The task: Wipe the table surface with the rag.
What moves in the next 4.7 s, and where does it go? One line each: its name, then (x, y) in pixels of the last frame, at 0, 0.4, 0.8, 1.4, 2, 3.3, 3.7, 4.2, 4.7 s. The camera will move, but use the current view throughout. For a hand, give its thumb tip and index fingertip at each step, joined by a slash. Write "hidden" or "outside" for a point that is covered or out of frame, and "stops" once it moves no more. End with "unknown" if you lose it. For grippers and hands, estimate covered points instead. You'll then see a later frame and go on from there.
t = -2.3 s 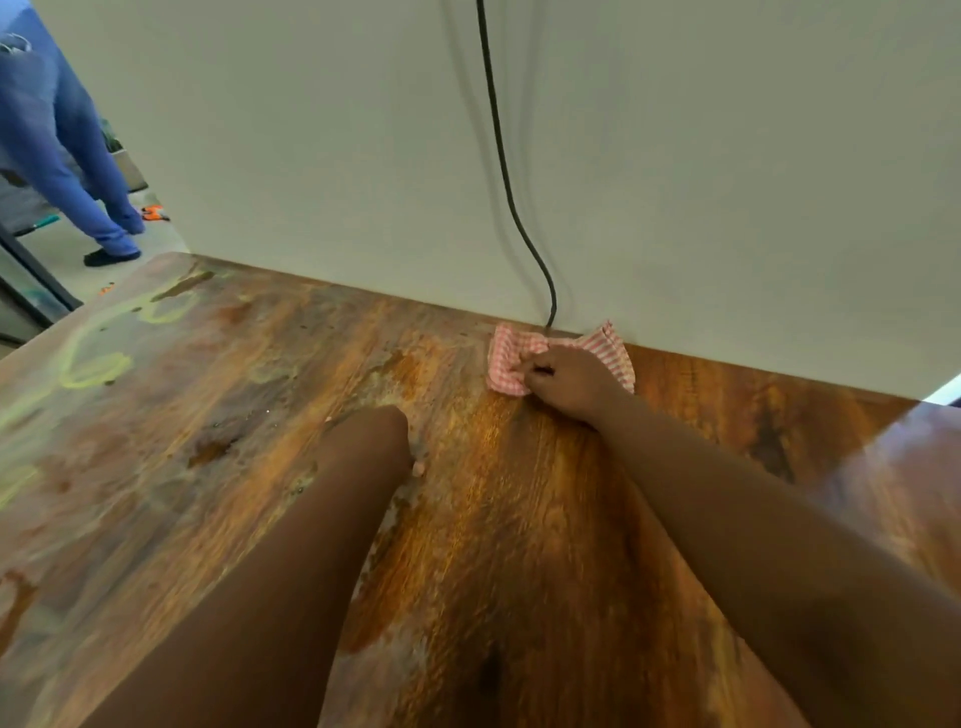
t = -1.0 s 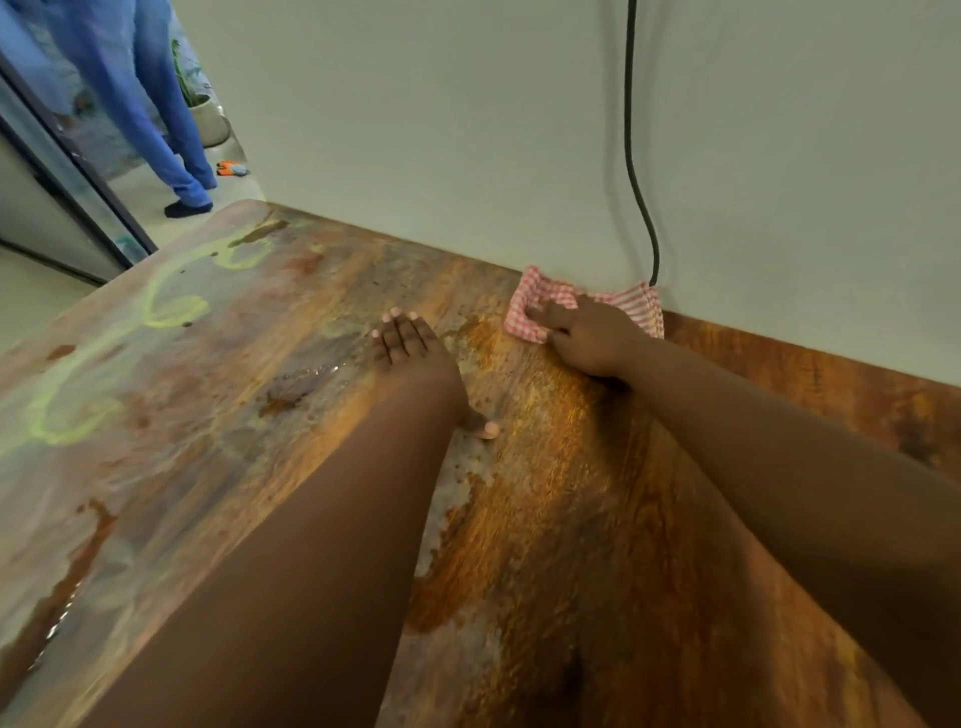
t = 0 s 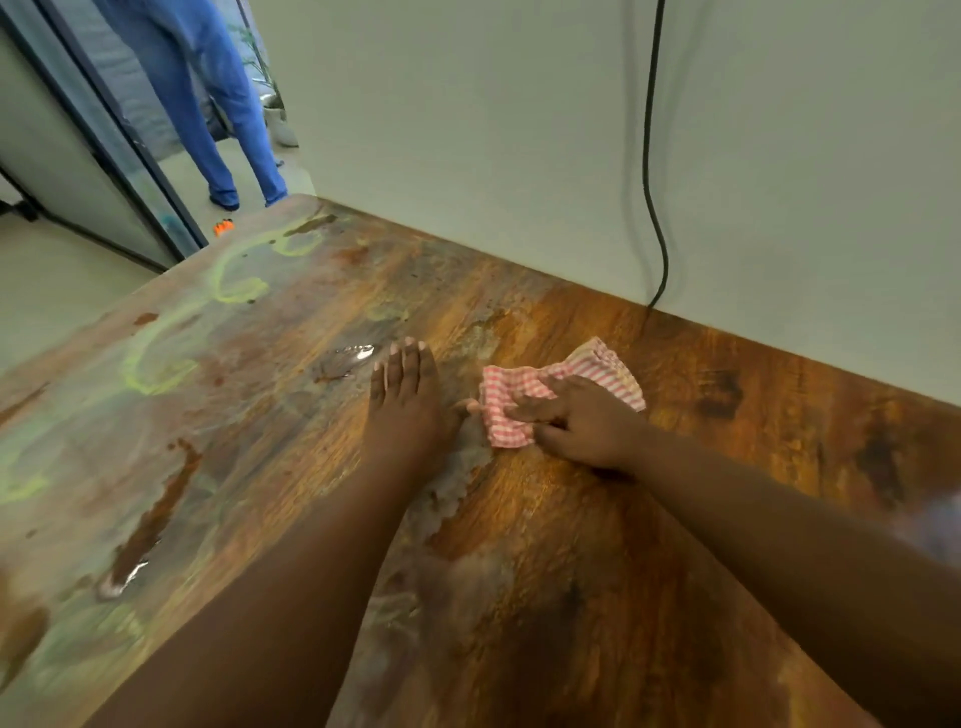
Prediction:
red and white checkered rag: (559, 390) (504, 425) (490, 476) (368, 721) outside outside outside outside outside
left hand: (474, 396)/(418, 338) (457, 447)/(408, 387) (384, 505)/(336, 440) (293, 629)/(257, 535) outside/(221, 646) outside/(101, 686) outside/(36, 688) outside/(112, 616) outside/(137, 612)
right hand: (528, 425)/(504, 405) (463, 470)/(443, 441) (440, 516)/(426, 472) outside outside outside outside outside outside

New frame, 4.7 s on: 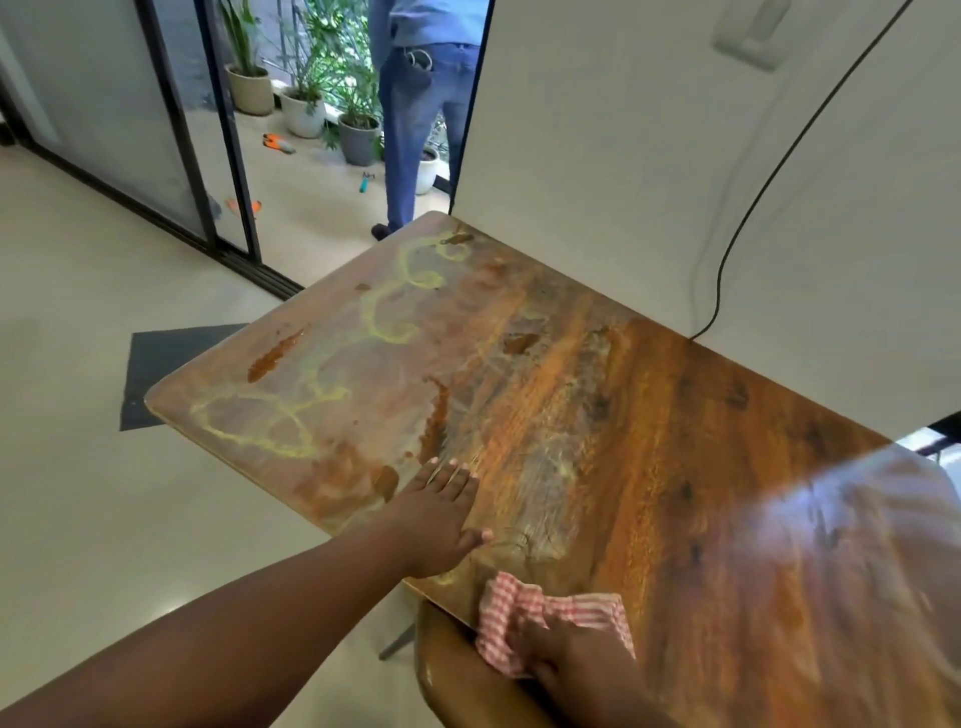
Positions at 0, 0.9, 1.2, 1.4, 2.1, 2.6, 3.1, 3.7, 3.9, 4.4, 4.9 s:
red and white checkered rag: (553, 626) (529, 542) (581, 538) (531, 526) (510, 524) (524, 475) (549, 442) (573, 405) (621, 406) (619, 365) (619, 335)
left hand: (489, 528)/(475, 467) (509, 493)/(501, 440) (512, 474)/(499, 425) (503, 459)/(507, 415) (476, 391)/(493, 374) (496, 399)/(512, 365) (521, 391)/(539, 363) (534, 332)/(538, 302) (539, 321)/(532, 297) (565, 309)/(572, 285) (564, 299)/(572, 279)
right hand: (518, 664)/(507, 641) (492, 565)/(474, 546) (554, 544)/(538, 524) (494, 527)/(485, 509) (438, 546)/(453, 515) (484, 480)/(484, 456) (522, 442)/(518, 423) (545, 398)/(547, 391) (600, 397)/(600, 390) (598, 363)/(598, 357) (598, 334)/(598, 334)

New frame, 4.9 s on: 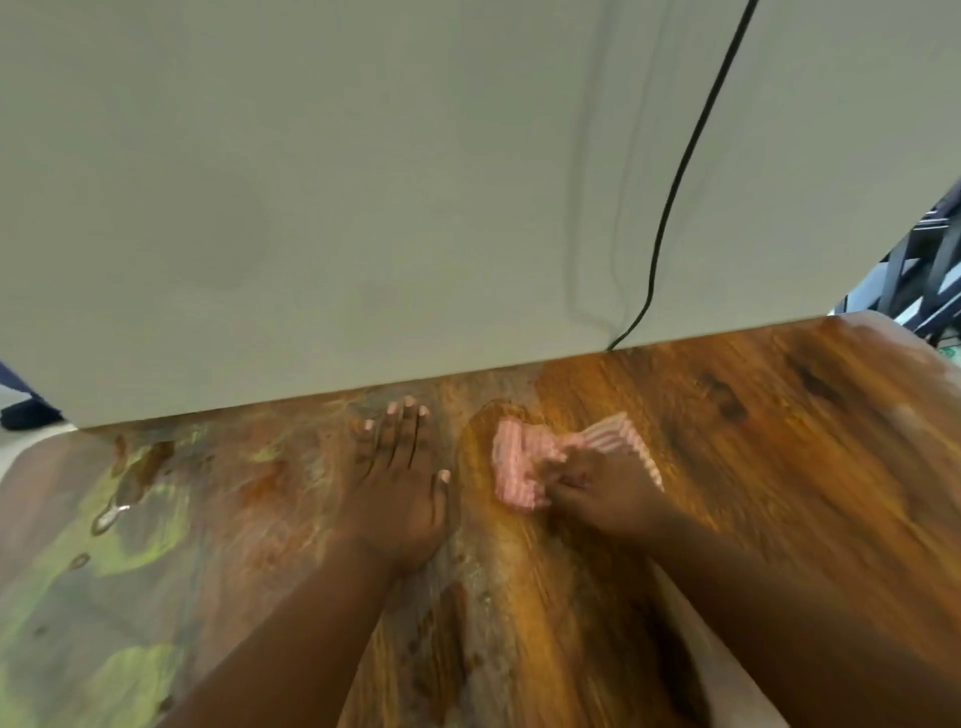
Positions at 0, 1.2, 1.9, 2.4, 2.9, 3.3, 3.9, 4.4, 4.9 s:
red and white checkered rag: (571, 458) (460, 400) (579, 540) outside outside outside outside outside hidden
left hand: (443, 468)/(421, 405) (445, 466)/(411, 403) (402, 625)/(330, 504) outside/(399, 677) outside outside unknown
right hand: (543, 485)/(530, 469) (427, 433)/(417, 420) (534, 574)/(513, 551) outside outside outside outside outside unknown

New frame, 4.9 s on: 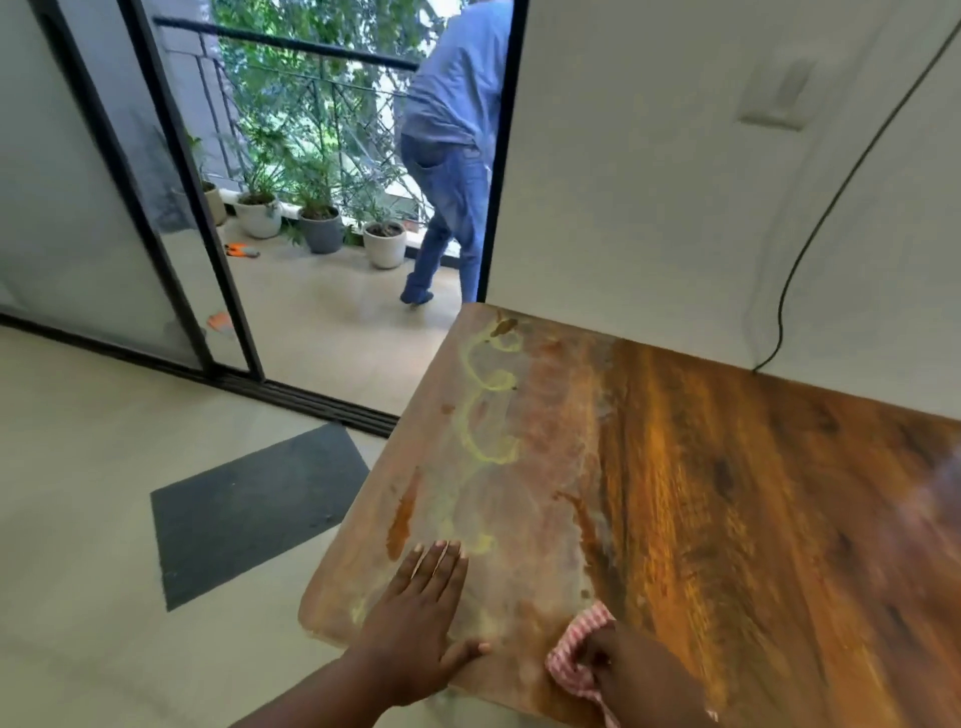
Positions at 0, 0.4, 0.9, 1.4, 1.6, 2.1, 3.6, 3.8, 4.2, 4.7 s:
red and white checkered rag: (608, 663) (573, 683) (542, 652) (575, 587) (616, 548) (594, 537) (593, 437) (620, 398) (618, 407) (610, 363)
left hand: (486, 640)/(449, 592) (460, 599)/(429, 558) (485, 601)/(460, 553) (528, 545)/(495, 506) (539, 542)/(513, 474) (529, 489)/(516, 432) (565, 380)/(545, 351) (569, 386)/(549, 354) (563, 365)/(550, 337) (560, 372)/(530, 317)
right hand: (577, 663)/(561, 643) (550, 702)/(556, 593) (515, 642)/(488, 619) (571, 491)/(562, 472) (593, 569)/(575, 545) (565, 511)/(556, 499) (584, 449)/(569, 446) (603, 398)/(592, 393) (613, 420)/(595, 413) (605, 370)/(590, 366)

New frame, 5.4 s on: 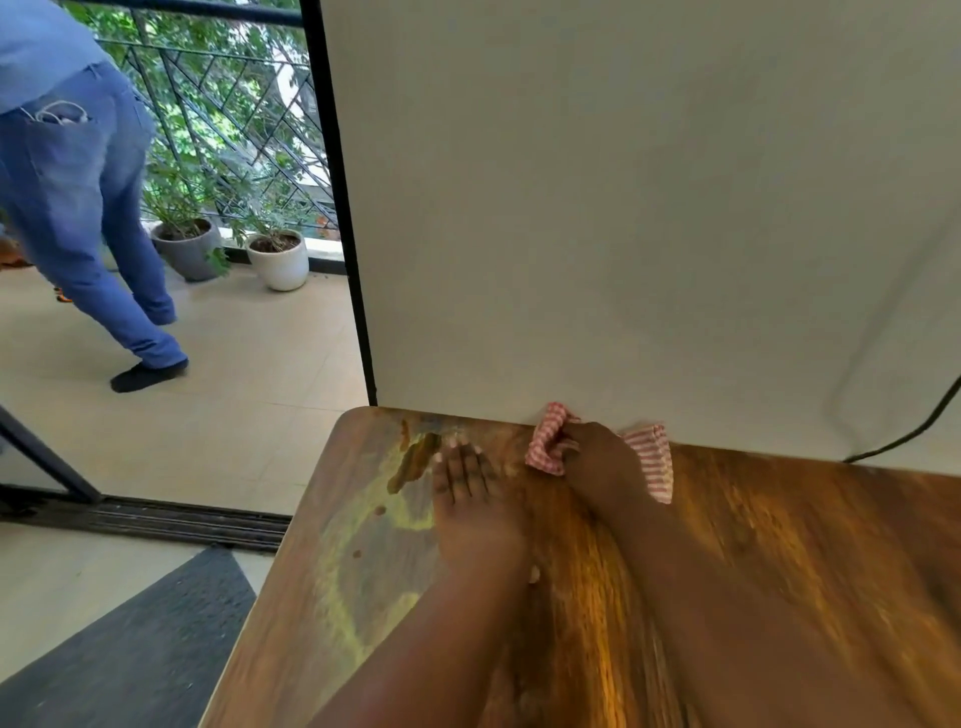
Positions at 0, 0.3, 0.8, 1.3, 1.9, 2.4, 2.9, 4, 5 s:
red and white checkered rag: (598, 450) (578, 451) (655, 545) outside (567, 675) (541, 500) (503, 440) (508, 469) (504, 636)
left hand: (525, 541)/(468, 442) (523, 533)/(466, 443) (535, 553)/(461, 452) (481, 707)/(439, 601) outside/(395, 648) (440, 593)/(400, 515) (444, 539)/(404, 475) (395, 510)/(335, 460) (314, 646)/(277, 579)
right hand: (565, 448)/(559, 430) (561, 466)/(534, 450) (635, 570)/(620, 565) outside (522, 693)/(506, 648) (501, 502)/(494, 487) (473, 456)/(459, 442) (517, 498)/(485, 491) (455, 682)/(437, 653)

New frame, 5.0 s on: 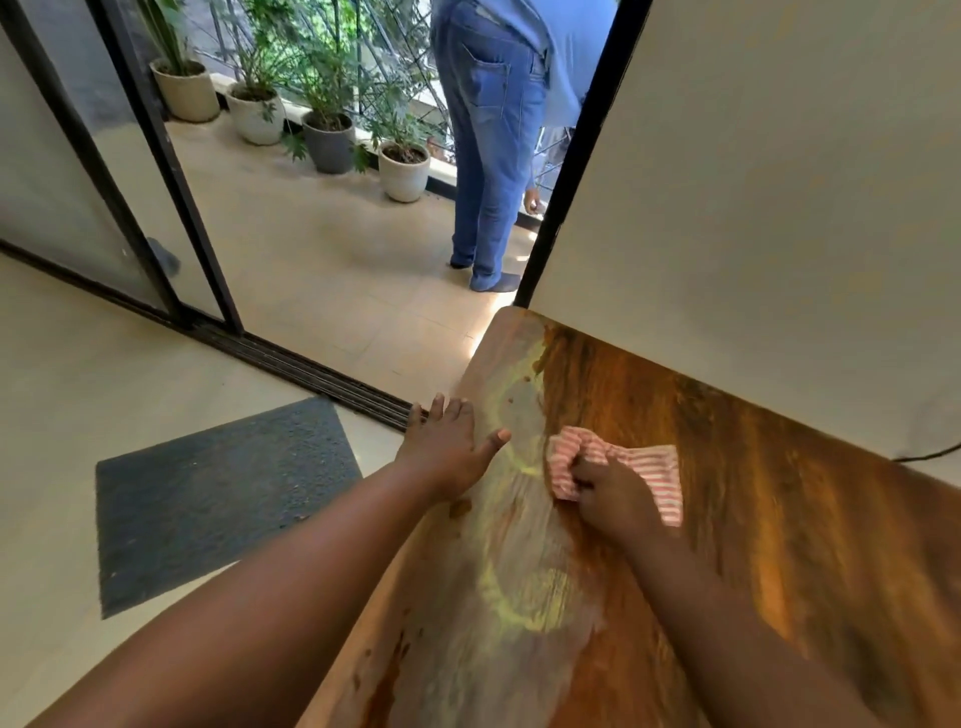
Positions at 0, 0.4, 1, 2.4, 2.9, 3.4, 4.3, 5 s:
red and white checkered rag: (613, 473) (600, 563) (598, 658) outside outside outside outside outside
left hand: (504, 432)/(465, 396) (503, 514)/(475, 454) (497, 594)/(472, 514) outside outside outside outside/(307, 672) (343, 688)/(352, 610)
right hand: (574, 489)/(561, 472) (566, 598)/(545, 575) (524, 653)/(527, 643) outside outside outside outside outside

